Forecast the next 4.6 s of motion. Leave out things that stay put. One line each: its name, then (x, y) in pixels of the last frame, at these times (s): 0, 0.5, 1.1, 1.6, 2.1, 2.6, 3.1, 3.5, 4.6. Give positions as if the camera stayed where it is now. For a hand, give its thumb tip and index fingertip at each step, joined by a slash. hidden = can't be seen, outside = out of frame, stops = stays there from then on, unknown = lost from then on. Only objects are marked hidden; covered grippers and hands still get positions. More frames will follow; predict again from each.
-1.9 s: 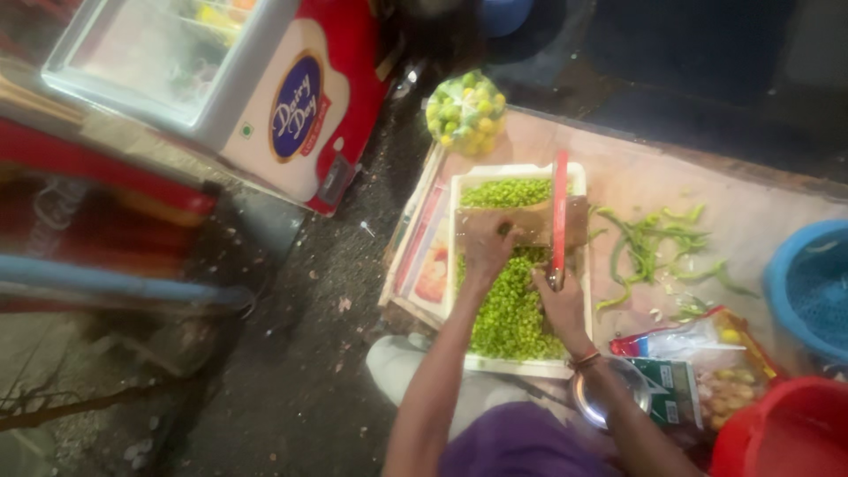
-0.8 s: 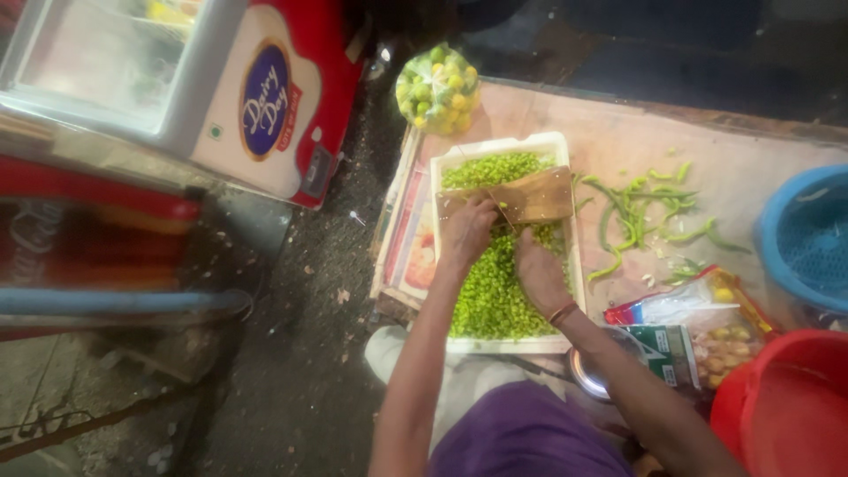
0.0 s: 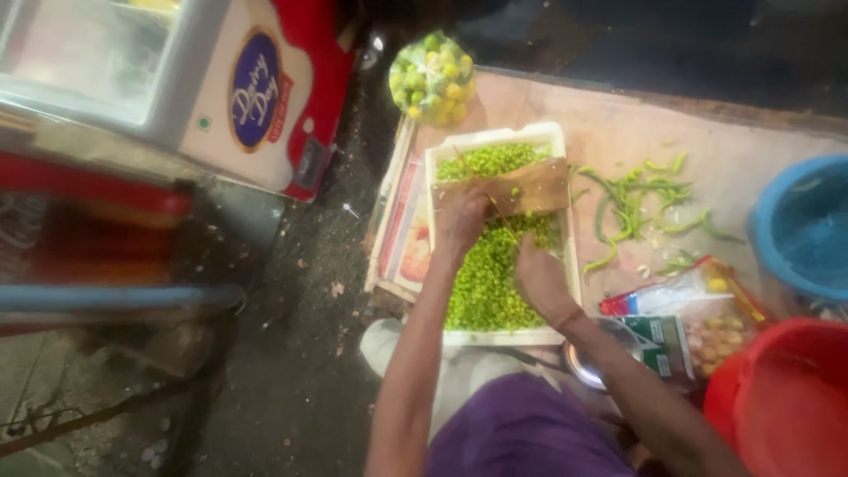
long red-bladed knife: (496, 205) (487, 197) (488, 202) (485, 208) (478, 207) (528, 201) (634, 164) (639, 164) (530, 164)
handful of whole green chilies: (628, 203) (628, 203) (628, 203) (628, 203) (628, 203) (628, 203) (628, 203) (634, 200) (516, 246)
left hand: (484, 204)/(492, 201) (476, 204)/(488, 200) (468, 211)/(482, 205) (467, 209)/(477, 202) (463, 208)/(469, 204) (478, 211)/(489, 185) (473, 223)/(481, 220) (478, 231)/(486, 227) (521, 254)/(526, 248)
right hand: (517, 245)/(523, 247) (514, 247)/(521, 241) (518, 246)/(526, 240) (512, 252)/(518, 244) (506, 254)/(514, 240) (555, 249)/(565, 242) (611, 226)/(619, 234) (617, 218)/(636, 218) (520, 243)/(518, 243)

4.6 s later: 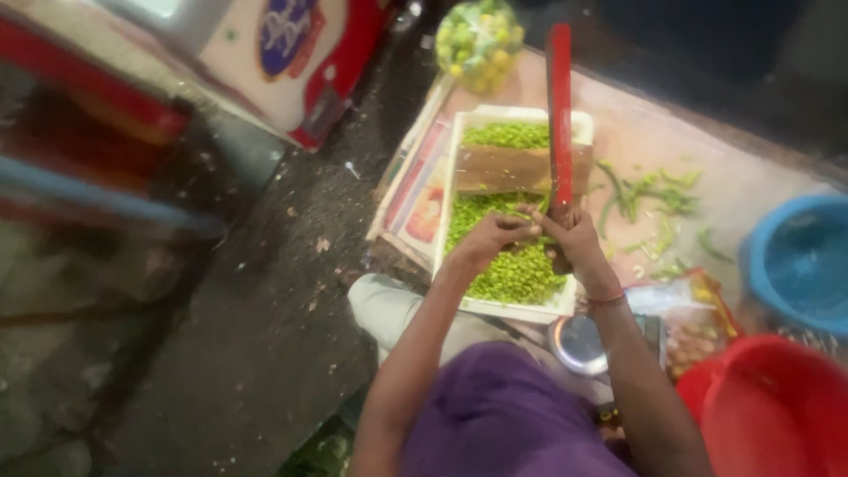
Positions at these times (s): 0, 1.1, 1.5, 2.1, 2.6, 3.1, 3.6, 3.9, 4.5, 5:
long red-bladed knife: (562, 143) (554, 153) (551, 148) (549, 142) (532, 141) (540, 170) (526, 188) (517, 189) (511, 183) (505, 182)
handful of whole green chilies: (537, 217) (502, 201) (504, 219) (497, 210) (513, 208) (509, 187) stops
left hand: (535, 230)/(538, 227) (508, 219)/(510, 217) (517, 225)/(520, 216) (503, 219)/(498, 225) (507, 215)/(516, 201) (506, 194)/(501, 192) (500, 195)/(506, 193) (499, 193)/(505, 193) (505, 188)/(515, 183) (495, 188)/(500, 192)
right hand: (538, 218)/(534, 219) (520, 214)/(517, 211) (522, 207)/(515, 208) (514, 220)/(517, 222) (520, 206)/(519, 206) (530, 227)/(533, 233) (531, 240)/(541, 241) (527, 232)/(535, 231) (523, 228)/(532, 224) (520, 227)/(528, 226)

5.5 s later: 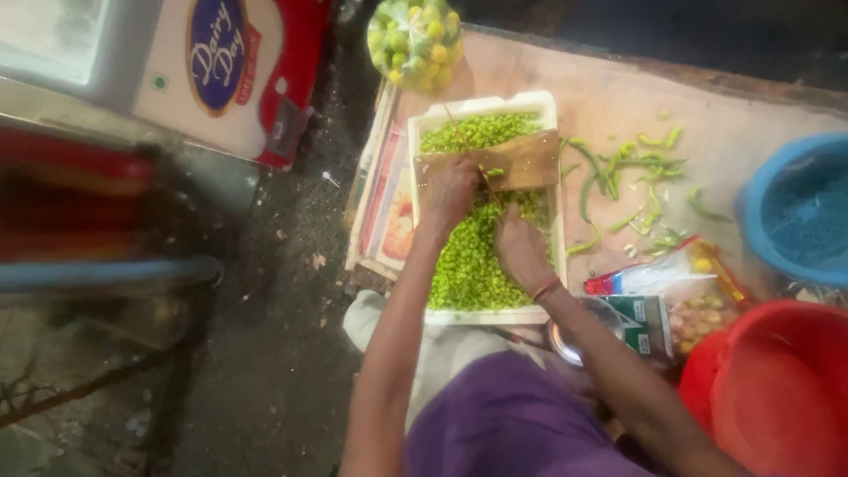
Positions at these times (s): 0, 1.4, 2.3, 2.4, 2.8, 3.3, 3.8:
long red-bladed knife: (480, 170) (470, 168) (467, 171) (464, 172) (466, 177) (465, 183) (510, 208)
handful of whole green chilies: (484, 172) (474, 169) (473, 171) (470, 175) (470, 176) (467, 182) hidden
left hand: (469, 181)/(474, 184) (458, 183)/(465, 182) (453, 188)/(461, 183) (454, 190)/(463, 184) (451, 187)/(462, 183) (455, 191)/(465, 184) (473, 196)/(484, 190)
right hand: (500, 217)/(509, 212) (496, 218)/(508, 209) (491, 215)/(499, 208) (493, 220)/(503, 208) (495, 227)/(504, 216) (494, 228)/(502, 221) (542, 253)/(551, 248)

